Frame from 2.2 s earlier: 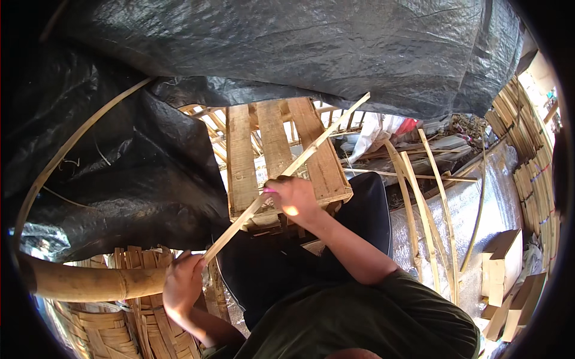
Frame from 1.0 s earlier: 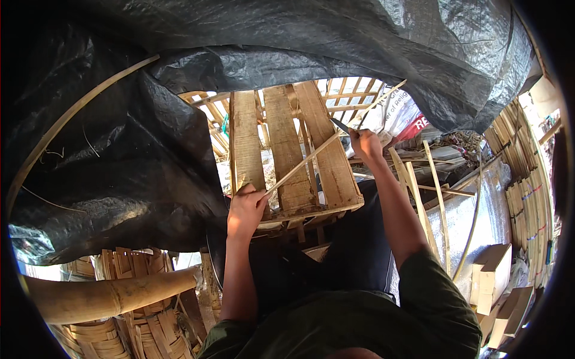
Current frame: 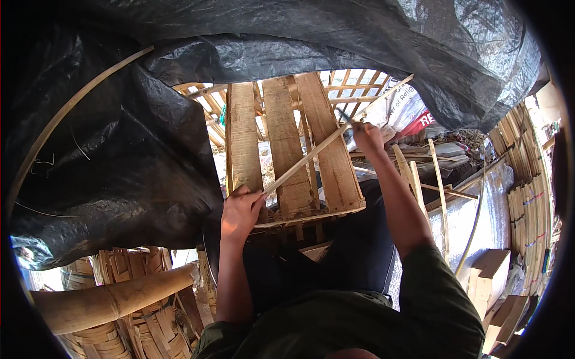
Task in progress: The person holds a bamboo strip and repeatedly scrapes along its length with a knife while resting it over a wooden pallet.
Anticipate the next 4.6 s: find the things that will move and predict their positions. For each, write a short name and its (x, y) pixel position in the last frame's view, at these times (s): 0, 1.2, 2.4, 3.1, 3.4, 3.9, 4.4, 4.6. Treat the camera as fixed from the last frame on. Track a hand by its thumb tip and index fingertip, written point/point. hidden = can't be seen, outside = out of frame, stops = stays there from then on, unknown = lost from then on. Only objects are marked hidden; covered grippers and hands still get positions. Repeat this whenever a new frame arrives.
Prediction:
knife with pink handle: (352, 123) (349, 121) (360, 119) (357, 122) (356, 123) (342, 128) (348, 127) (352, 125)
right hand: (353, 122)/(358, 130) (346, 122)/(351, 134) (356, 118)/(363, 130) (357, 121)/(359, 131) (356, 122)/(362, 131) (350, 127)/(355, 138) stops

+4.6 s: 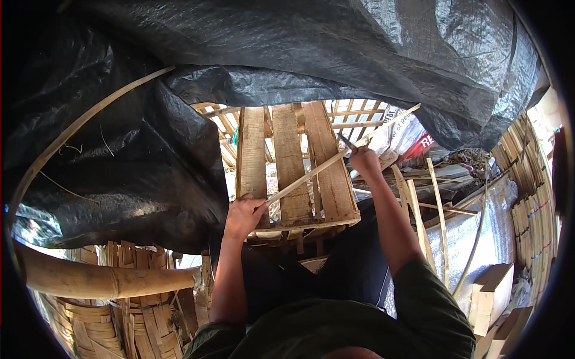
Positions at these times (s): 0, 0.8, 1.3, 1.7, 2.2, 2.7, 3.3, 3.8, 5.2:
knife with pink handle: (351, 146) (345, 152) (347, 152) (356, 159) (350, 151) (327, 161) (313, 168) (309, 173) (293, 182)
right hand: (346, 150)/(351, 158) (345, 150)/(351, 160) (347, 152)/(353, 159) (358, 161)/(361, 164) (354, 154)/(357, 156) (337, 160)/(340, 162) (329, 164)/(331, 167) (323, 166)/(326, 173) (307, 178)/(310, 181)

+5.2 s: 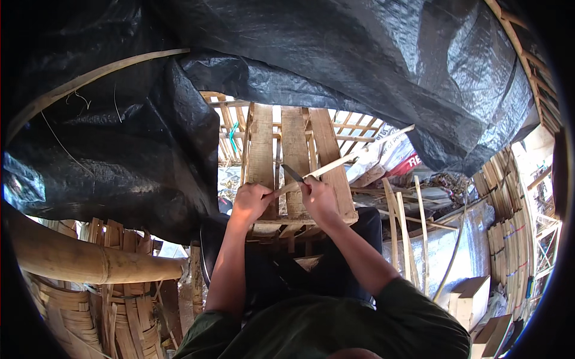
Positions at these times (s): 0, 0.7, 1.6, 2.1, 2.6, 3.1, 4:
long thin bamboo strip: (332, 165) (335, 166) (337, 167) (339, 170) (341, 173) stops
knife with pink handle: (299, 180) (329, 169) (351, 154) (362, 159) (364, 163) (357, 166) (371, 164)
left hand: (276, 194)/(271, 194) (275, 196)/(270, 195) (290, 186)/(286, 183) (291, 190)/(285, 189) (299, 192)/(290, 192) stops
right hand: (314, 177)/(315, 180) (331, 173)/(336, 167) (350, 158)/(351, 160) (364, 160)/(365, 170) (361, 162)/(363, 172) (358, 167)/(359, 174) (365, 163)/(366, 175)

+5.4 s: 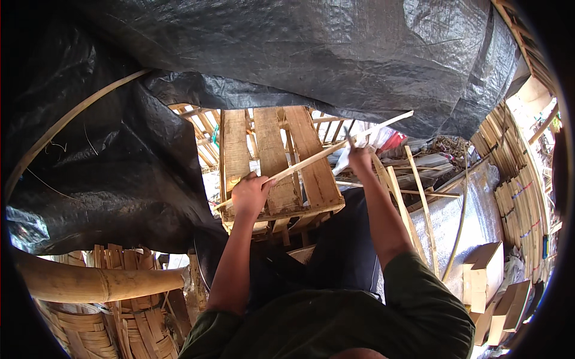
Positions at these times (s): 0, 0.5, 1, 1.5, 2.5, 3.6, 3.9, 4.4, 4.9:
knife with pink handle: (351, 144) (345, 148) (356, 136) (338, 144) (323, 152) (300, 158) stops
left hand: (274, 181)/(265, 184) (273, 181)/(265, 184) (273, 182)/(263, 184) (273, 183)/(265, 185) (277, 181)/(268, 183) (268, 181)/(265, 183) (239, 189)/(238, 184) (235, 192)/(230, 187) (243, 197)/(236, 197)
right hand: (344, 146)/(344, 154) (347, 147)/(348, 157) (356, 140)/(357, 151) (339, 143)/(343, 157) (323, 151)/(328, 160) (302, 164)/(307, 158) stops

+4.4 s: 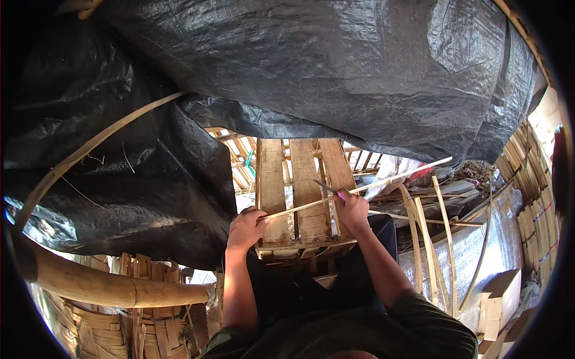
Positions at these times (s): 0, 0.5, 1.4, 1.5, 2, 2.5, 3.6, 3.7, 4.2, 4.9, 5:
knife with pink handle: (333, 191) (332, 189) (378, 179) (378, 181) (379, 181) (379, 175) (372, 184) (370, 183) (379, 181) (373, 194) (370, 193)
left hand: (268, 220)/(264, 214) (276, 225)/(270, 224) (295, 219)/(288, 219) stops
right hand: (336, 197)/(341, 196) (334, 194)/(339, 193) (377, 179)/(379, 189) (377, 180)/(380, 190) (379, 176)/(379, 187) (382, 176)/(383, 184) (371, 181)/(374, 192) (373, 180)/(376, 190) (380, 182)/(383, 195) (379, 202)/(378, 197) (377, 204)/(375, 198)

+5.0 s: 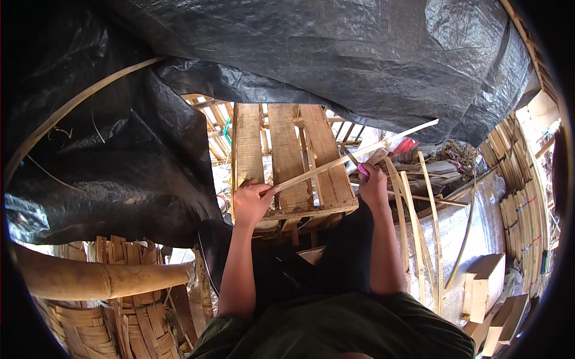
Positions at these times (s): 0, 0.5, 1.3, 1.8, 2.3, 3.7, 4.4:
knife with pink handle: (357, 162) (356, 162) (363, 150) (361, 148) (334, 159) (339, 161) (361, 153)
right hand: (363, 174)/(362, 167) (360, 168)/(360, 164) (362, 153)/(365, 158) (360, 150)/(362, 158) (343, 159)/(347, 167) (333, 167)/(339, 172) (362, 153)/(366, 162)

